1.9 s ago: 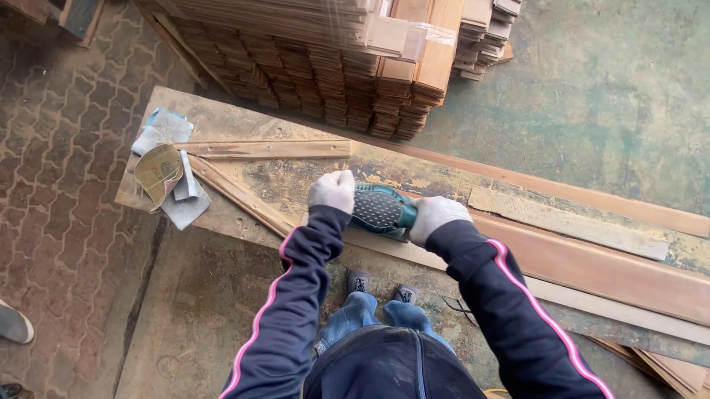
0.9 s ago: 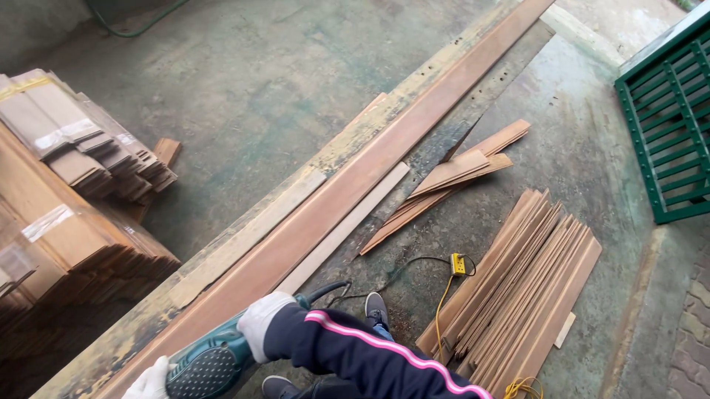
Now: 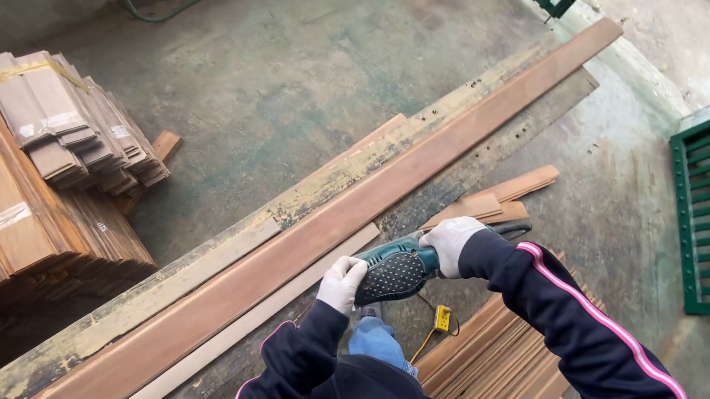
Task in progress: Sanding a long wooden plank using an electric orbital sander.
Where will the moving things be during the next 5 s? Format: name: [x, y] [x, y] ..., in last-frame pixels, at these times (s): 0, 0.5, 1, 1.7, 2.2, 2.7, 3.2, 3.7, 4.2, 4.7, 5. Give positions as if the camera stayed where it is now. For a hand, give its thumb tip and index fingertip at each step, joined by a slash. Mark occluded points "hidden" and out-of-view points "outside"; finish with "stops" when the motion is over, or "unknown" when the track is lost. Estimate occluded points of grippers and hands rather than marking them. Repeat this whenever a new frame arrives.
teal electric orbital sander: [393, 274] [465, 166] [460, 136] [438, 157] [422, 172] [402, 183] [379, 197] [355, 211] [332, 231] [312, 246] [299, 253]
left hand: [362, 265]/[364, 267] [439, 157]/[435, 165] [429, 123]/[431, 140] [401, 148]/[406, 164] [383, 165]/[388, 180] [358, 178]/[364, 191] [335, 195]/[343, 206] [311, 211]/[320, 221] [284, 230]/[296, 238] [261, 246]/[274, 250] [247, 254]/[262, 259]
right hand: [442, 265]/[431, 254] [491, 167]/[478, 156] [484, 140]/[472, 130] [467, 156]/[451, 146] [452, 169]/[438, 159] [432, 179]/[420, 167] [410, 188]/[398, 179] [389, 207]/[377, 196] [366, 226]/[356, 213] [345, 243]/[336, 227] [331, 250]/[324, 234]

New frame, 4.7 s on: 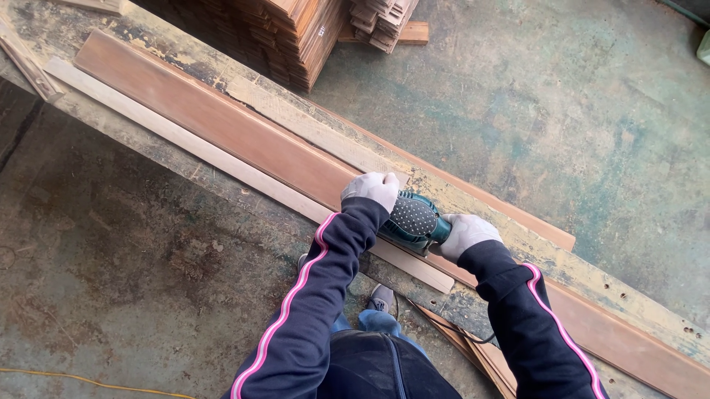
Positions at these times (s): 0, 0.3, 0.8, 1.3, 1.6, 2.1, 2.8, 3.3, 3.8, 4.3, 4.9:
teal electric orbital sander: [410, 218] [398, 210] [382, 192] [370, 183] [385, 191] [461, 220] [534, 263] [516, 253] [485, 235] [459, 222] [416, 201]
left hand: [388, 173]/[387, 184] [375, 165]/[374, 178] [358, 148]/[358, 162] [345, 138]/[347, 153] [362, 146]/[362, 159] [441, 172]/[435, 185] [516, 215]/[506, 227] [496, 206]/[488, 218] [462, 189]/[456, 202] [437, 176]/[433, 189] [393, 156]/[392, 170]
right hand: [430, 249]/[438, 231] [417, 240]/[427, 224] [400, 224]/[410, 208] [390, 213]/[402, 199] [408, 219]/[417, 207] [478, 254]/[485, 239] [544, 298]/[556, 286] [529, 289]/[536, 272] [503, 270]/[506, 251] [478, 255]/[482, 236] [435, 234]/[442, 215]

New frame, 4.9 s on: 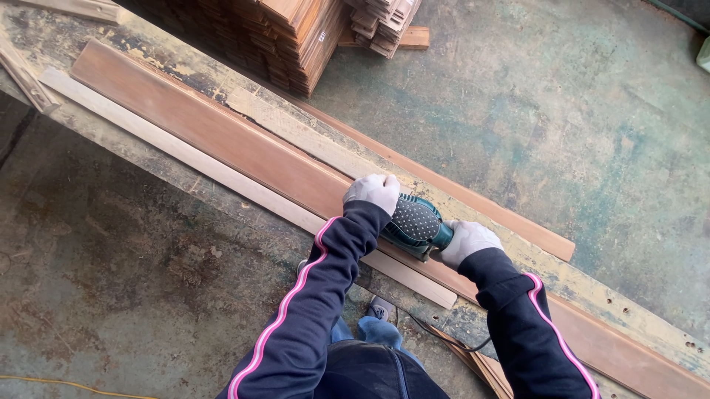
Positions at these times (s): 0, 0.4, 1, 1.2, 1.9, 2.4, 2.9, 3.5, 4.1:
teal electric orbital sander: [413, 221] [388, 203] [353, 176] [336, 172] [446, 249] [526, 302] [579, 331] [526, 285] [490, 258]
left hand: [389, 176]/[389, 188] [366, 157]/[365, 170] [335, 133]/[331, 144] [318, 137]/[316, 142] [427, 202]/[419, 213] [510, 253]/[498, 264] [575, 284]/[557, 293] [515, 242]/[502, 252] [477, 216]/[467, 226]
right hand: [432, 255]/[439, 235] [409, 233]/[416, 221] [379, 206]/[385, 196] [374, 205]/[376, 201] [480, 288]/[480, 271] [541, 336]/[548, 320] [580, 358]/[588, 340] [540, 319]/[547, 299] [515, 290]/[517, 273]

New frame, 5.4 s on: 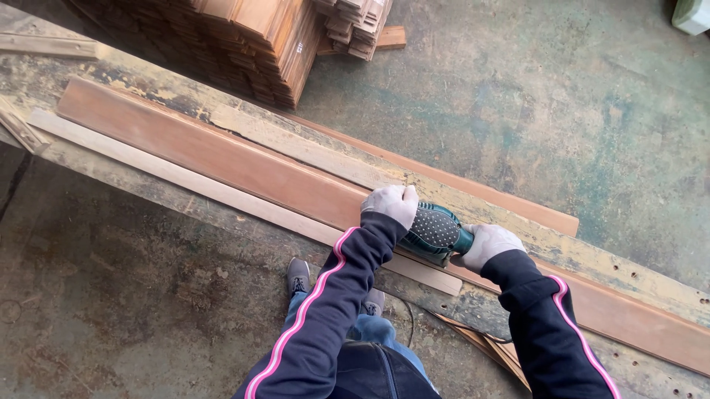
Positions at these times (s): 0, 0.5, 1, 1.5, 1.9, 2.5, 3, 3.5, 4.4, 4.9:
teal electric orbital sander: [430, 229] [365, 196] [357, 187] [424, 208] [492, 231] [553, 282] [488, 271] [410, 249] [281, 186] [237, 166]
left hand: [410, 186]/[406, 199] [346, 153]/[346, 166] [336, 143]/[338, 159] [404, 164]/[403, 178] [470, 185]/[464, 198] [525, 235]/[520, 247] [462, 228]/[461, 239] [381, 205]/[382, 217] [255, 144]/[264, 158] [208, 123]/[221, 138]
right hand: [453, 261]/[460, 244] [385, 225]/[394, 208] [379, 215]/[387, 199] [440, 239]/[452, 225] [504, 265]/[514, 250] [561, 314]/[573, 300] [501, 301]/[514, 284] [424, 279]/[439, 261] [298, 213]/[311, 198] [256, 187]/[269, 176]

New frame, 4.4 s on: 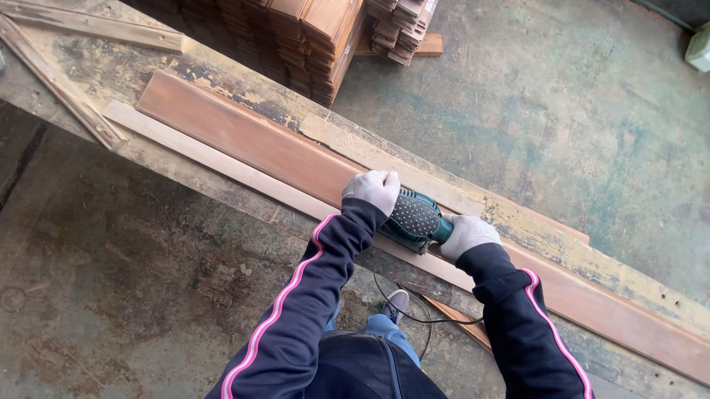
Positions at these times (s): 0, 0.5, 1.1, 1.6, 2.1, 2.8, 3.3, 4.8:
teal electric orbital sander: [412, 217] [368, 193] [401, 206] [474, 234] [428, 206] [312, 138] [375, 163] [551, 242]
left hand: [393, 173]/[391, 185] [345, 147]/[346, 160] [378, 164]/[376, 177] [450, 192]/[445, 205] [405, 163]/[402, 179] [286, 92]/[289, 115] [352, 117]/[352, 136] [529, 193]/[522, 208]
right hand: [431, 248]/[438, 230] [392, 218]/[398, 205] [424, 234]/[427, 215] [489, 264]/[491, 240] [444, 234]/[452, 216] [345, 164]/[349, 154] [397, 192]/[405, 177] [558, 273]/[568, 260]

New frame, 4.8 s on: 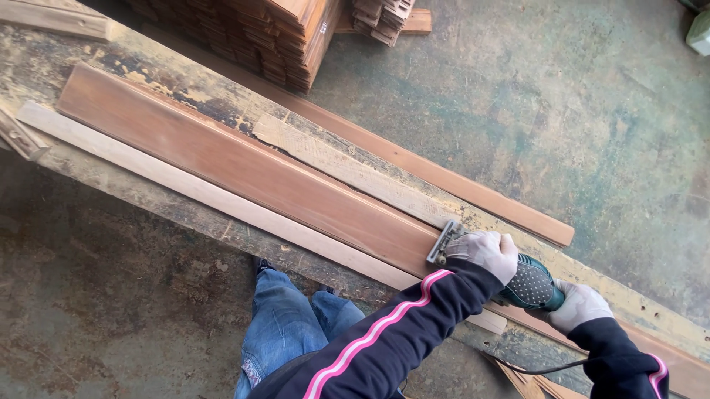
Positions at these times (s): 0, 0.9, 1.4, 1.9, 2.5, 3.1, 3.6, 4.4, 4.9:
teal electric orbital sander: [525, 283] [365, 239] [256, 195] [144, 136] [60, 87] [183, 141] [303, 210] [411, 288] [360, 265]
left hand: [505, 234]/[497, 247] [335, 188]/[338, 202] [219, 136]/[231, 153] [97, 74]/[121, 96] [6, 19]/[34, 51] [138, 82]/[159, 102] [268, 156]/[275, 171] [387, 243]/[384, 255] [331, 217]/[333, 231]
right hand: [530, 312]/[542, 296] [378, 270]/[395, 251] [272, 228]/[294, 206] [160, 175]/[187, 158] [86, 131]/[118, 114] [203, 181]/[226, 164] [323, 245]/[341, 226] [426, 316]/[443, 300] [381, 295]/[392, 269]

